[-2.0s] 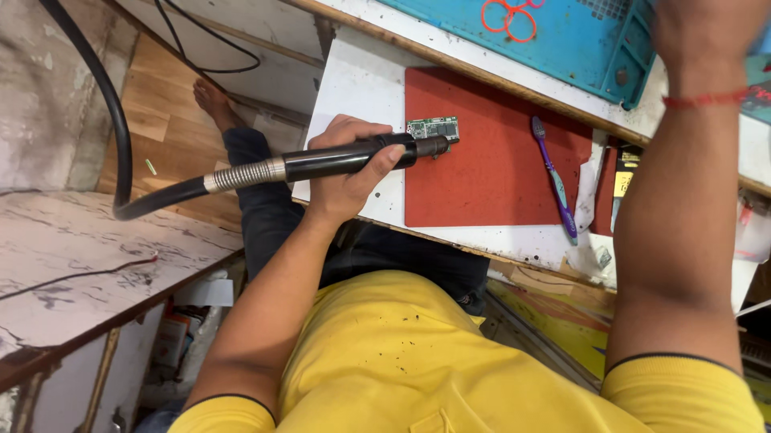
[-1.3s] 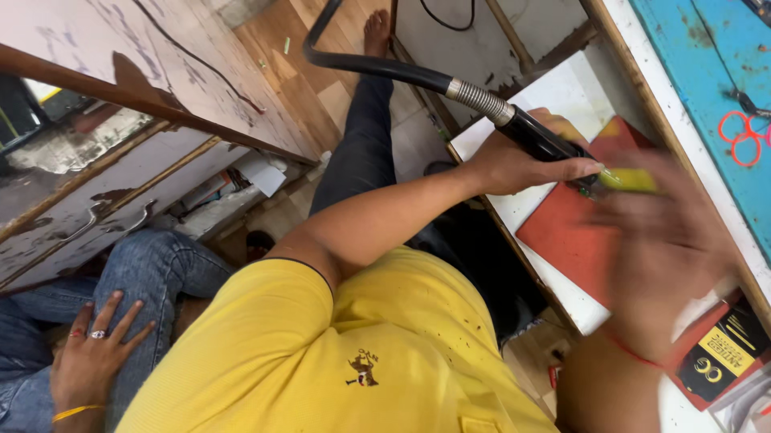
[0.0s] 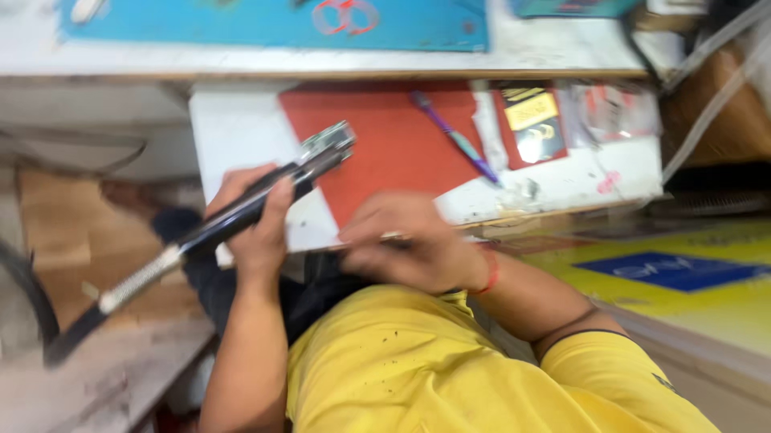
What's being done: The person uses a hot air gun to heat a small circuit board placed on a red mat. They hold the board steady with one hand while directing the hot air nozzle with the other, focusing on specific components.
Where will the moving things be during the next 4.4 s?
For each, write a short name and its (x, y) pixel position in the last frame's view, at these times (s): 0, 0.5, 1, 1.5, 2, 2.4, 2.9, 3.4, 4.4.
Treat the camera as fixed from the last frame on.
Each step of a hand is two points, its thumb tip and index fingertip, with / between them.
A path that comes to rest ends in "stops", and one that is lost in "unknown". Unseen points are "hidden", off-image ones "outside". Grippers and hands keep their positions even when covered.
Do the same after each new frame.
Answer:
black hot air gun with hose: (251, 206) (268, 200) (264, 200) (236, 203) (231, 204) (225, 201) (227, 200) (227, 202) (223, 197)
left hand: (288, 183)/(276, 173) (307, 173)/(290, 162) (308, 174)/(291, 161) (271, 171)/(255, 161) (267, 169)/(253, 160) (267, 170)/(248, 154) (269, 168)/(248, 153) (274, 168)/(250, 153) (264, 165)/(244, 154)

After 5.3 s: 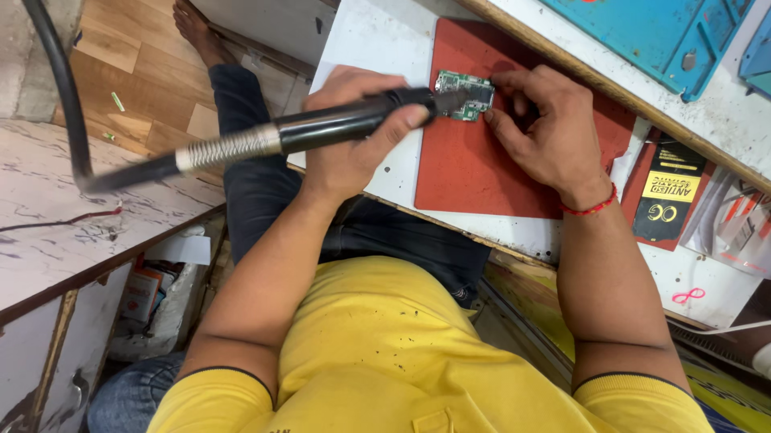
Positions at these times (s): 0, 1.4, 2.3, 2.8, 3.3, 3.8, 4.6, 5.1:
black hot air gun with hose: (355, 119) (357, 130) (364, 134) (364, 132) (351, 123) (357, 121) (348, 117) (333, 88)
left hand: (423, 117)/(401, 86) (410, 119)/(395, 97) (417, 122)/(400, 94) (422, 123)/(402, 94) (410, 118)/(385, 90) (412, 114)/(393, 88) (407, 122)/(392, 96) (283, 74)/(291, 57)
right hand: (493, 113)/(496, 79) (496, 124)/(496, 88) (494, 123)/(494, 89) (493, 122)/(494, 87) (492, 118)/(499, 75) (493, 119)/(493, 81) (486, 119)/(499, 64) (471, 134)/(525, 73)

